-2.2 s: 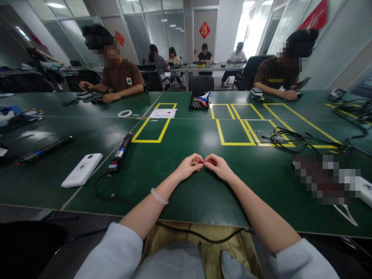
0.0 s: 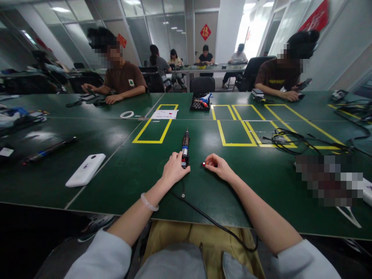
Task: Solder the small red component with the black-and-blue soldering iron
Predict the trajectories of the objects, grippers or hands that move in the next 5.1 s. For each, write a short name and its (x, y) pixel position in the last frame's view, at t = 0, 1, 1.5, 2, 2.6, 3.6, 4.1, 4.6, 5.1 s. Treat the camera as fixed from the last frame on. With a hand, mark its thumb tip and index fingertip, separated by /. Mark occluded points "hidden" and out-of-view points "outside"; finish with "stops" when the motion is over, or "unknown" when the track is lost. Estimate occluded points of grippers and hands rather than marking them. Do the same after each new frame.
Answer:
black-and-blue soldering iron: (185, 150) (202, 150) (174, 152) (131, 153) (124, 153) stops
left hand: (189, 167)/(184, 156) (206, 166)/(201, 152) (175, 170)/(170, 156) (132, 166)/(125, 156) (127, 161)/(123, 161) (203, 158)/(204, 163) (206, 166)/(204, 162) (202, 166)/(201, 161) (131, 166)/(122, 156)

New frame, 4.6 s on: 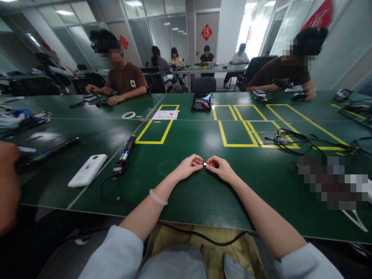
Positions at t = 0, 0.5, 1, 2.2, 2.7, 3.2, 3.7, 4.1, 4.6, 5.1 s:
black-and-blue soldering iron: (125, 155) (126, 153) (135, 154) (204, 152) (200, 152) (159, 154) (122, 154) stops
left hand: (203, 167)/(202, 162) (132, 167)/(123, 156) (142, 168)/(135, 160) (208, 169)/(201, 153) (204, 168)/(196, 153) (160, 167)/(153, 156) (125, 165)/(117, 157) (131, 160)/(126, 161) (208, 163)/(208, 155) (206, 163)/(205, 165)

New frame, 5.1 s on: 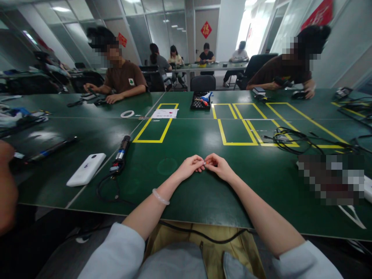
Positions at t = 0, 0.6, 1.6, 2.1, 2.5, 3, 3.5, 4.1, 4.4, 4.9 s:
black-and-blue soldering iron: (121, 154) (121, 154) (122, 153) (146, 150) (191, 150) (202, 150) (199, 150) (145, 153) (123, 154) (123, 155)
left hand: (205, 162)/(204, 164) (204, 167)/(203, 163) (125, 168)/(118, 160) (152, 165)/(145, 158) (195, 167)/(190, 150) (205, 169)/(202, 151) (203, 166)/(198, 150) (147, 166)/(141, 154) (126, 166)/(119, 156) (132, 160)/(128, 160)

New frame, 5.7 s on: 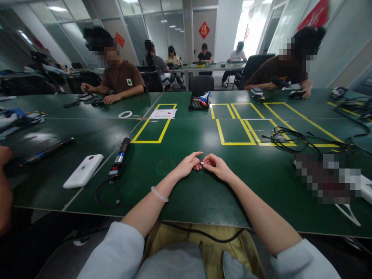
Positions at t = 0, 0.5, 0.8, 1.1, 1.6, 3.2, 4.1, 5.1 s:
black-and-blue soldering iron: (120, 157) (120, 157) (120, 157) (120, 157) (120, 157) (122, 156) (200, 151) (195, 150)
left hand: (201, 159)/(203, 155) (204, 163)/(203, 163) (204, 163)/(202, 162) (205, 165)/(202, 162) (203, 166)/(202, 162) (129, 172)/(121, 162) (204, 172)/(199, 156) (197, 166)/(193, 150)

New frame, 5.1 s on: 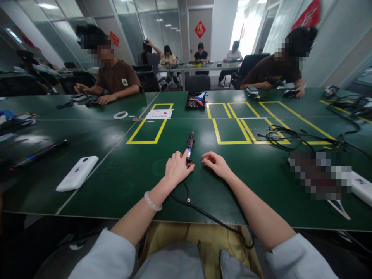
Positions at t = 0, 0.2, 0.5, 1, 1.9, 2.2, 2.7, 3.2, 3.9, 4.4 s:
black-and-blue soldering iron: (189, 150) (164, 152) (129, 155) (113, 158) (113, 158) (113, 158) (113, 158) (113, 158) (117, 158) (119, 157)
left hand: (193, 165)/(188, 150) (168, 165)/(162, 152) (133, 168)/(126, 157) unknown
right hand: (204, 161)/(203, 158) (205, 161)/(203, 160) (204, 162)/(202, 162) (203, 163)/(201, 164) (199, 167)/(198, 165) stops

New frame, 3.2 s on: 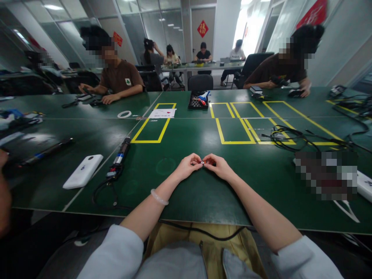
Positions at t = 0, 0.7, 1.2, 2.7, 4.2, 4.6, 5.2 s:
black-and-blue soldering iron: (120, 157) (123, 156) (124, 156) (203, 148) (121, 156) stops

